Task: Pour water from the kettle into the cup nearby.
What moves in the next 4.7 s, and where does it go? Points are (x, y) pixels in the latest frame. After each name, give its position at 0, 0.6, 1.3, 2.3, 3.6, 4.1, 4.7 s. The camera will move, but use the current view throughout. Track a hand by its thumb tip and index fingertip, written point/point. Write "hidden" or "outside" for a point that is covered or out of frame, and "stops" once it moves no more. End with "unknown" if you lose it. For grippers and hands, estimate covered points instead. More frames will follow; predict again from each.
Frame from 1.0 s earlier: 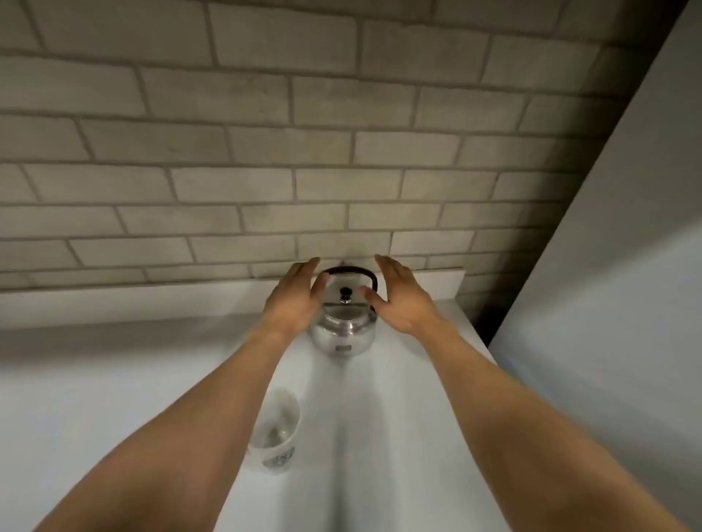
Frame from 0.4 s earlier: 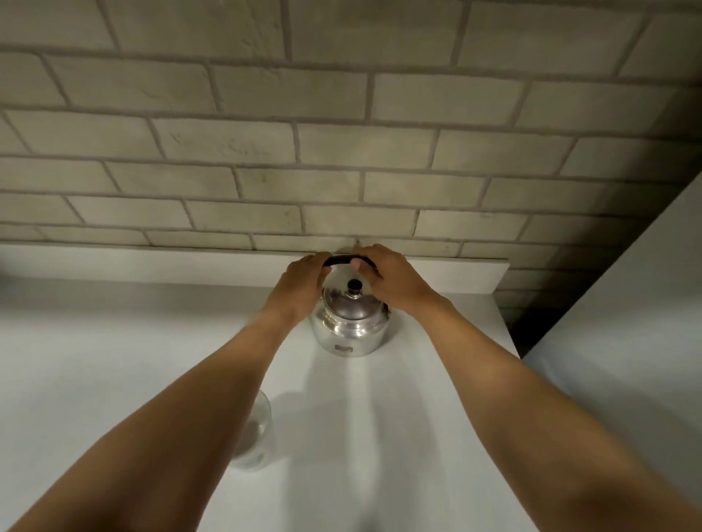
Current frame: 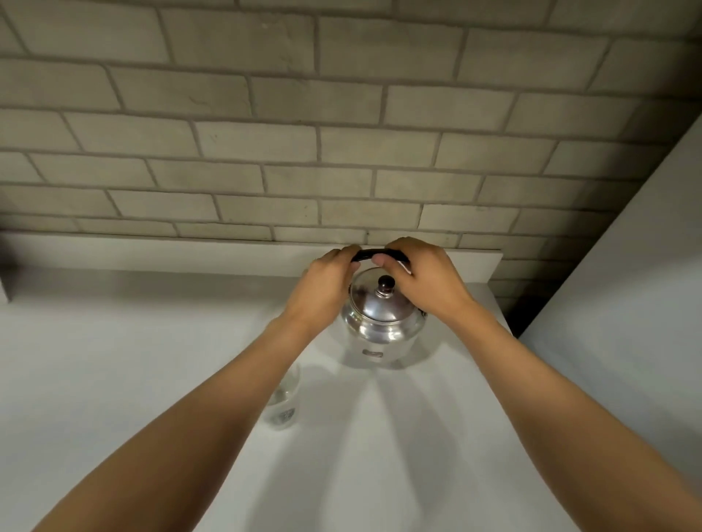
silver kettle with black handle: (383, 313) (394, 377) (388, 379) (391, 366) (399, 354) (398, 350) (391, 348)
left hand: (352, 262)/(360, 254) (397, 408)/(369, 343) (376, 392)/(346, 338) (367, 377)/(336, 331) (371, 363)/(343, 320) (370, 359)/(344, 316) (362, 356)/(343, 314)
right hand: (379, 253)/(382, 258) (374, 309)/(383, 304) (305, 321)/(327, 296) (266, 324)/(292, 304) (270, 316)/(300, 294) (267, 313)/(298, 291) (258, 312)/(292, 291)

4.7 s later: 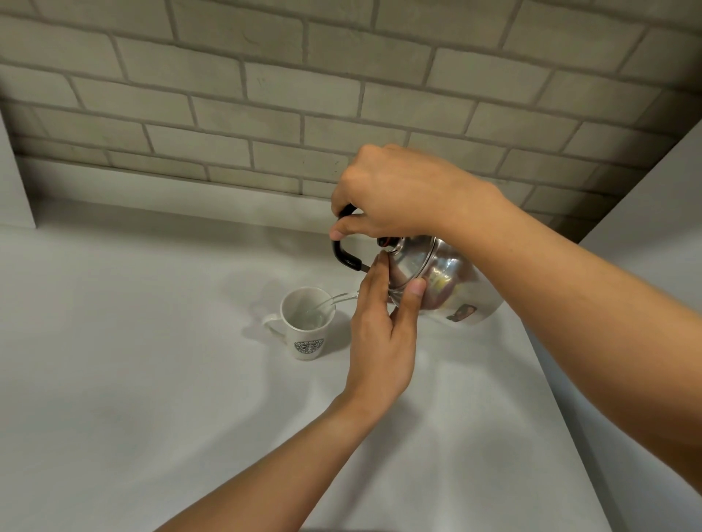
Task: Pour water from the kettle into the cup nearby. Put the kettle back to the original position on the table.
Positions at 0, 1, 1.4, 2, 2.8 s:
silver kettle with black handle: (435, 276) (432, 286) (428, 296) (425, 309) (391, 252)
left hand: (415, 277)/(392, 247) (412, 289)/(382, 258) (418, 302)/(386, 265) (389, 272)/(383, 256) (367, 205)/(377, 199)
right hand: (326, 232)/(352, 220) (328, 238)/(346, 225) (359, 237)/(365, 222) (418, 248)/(418, 236) (432, 219)/(423, 209)

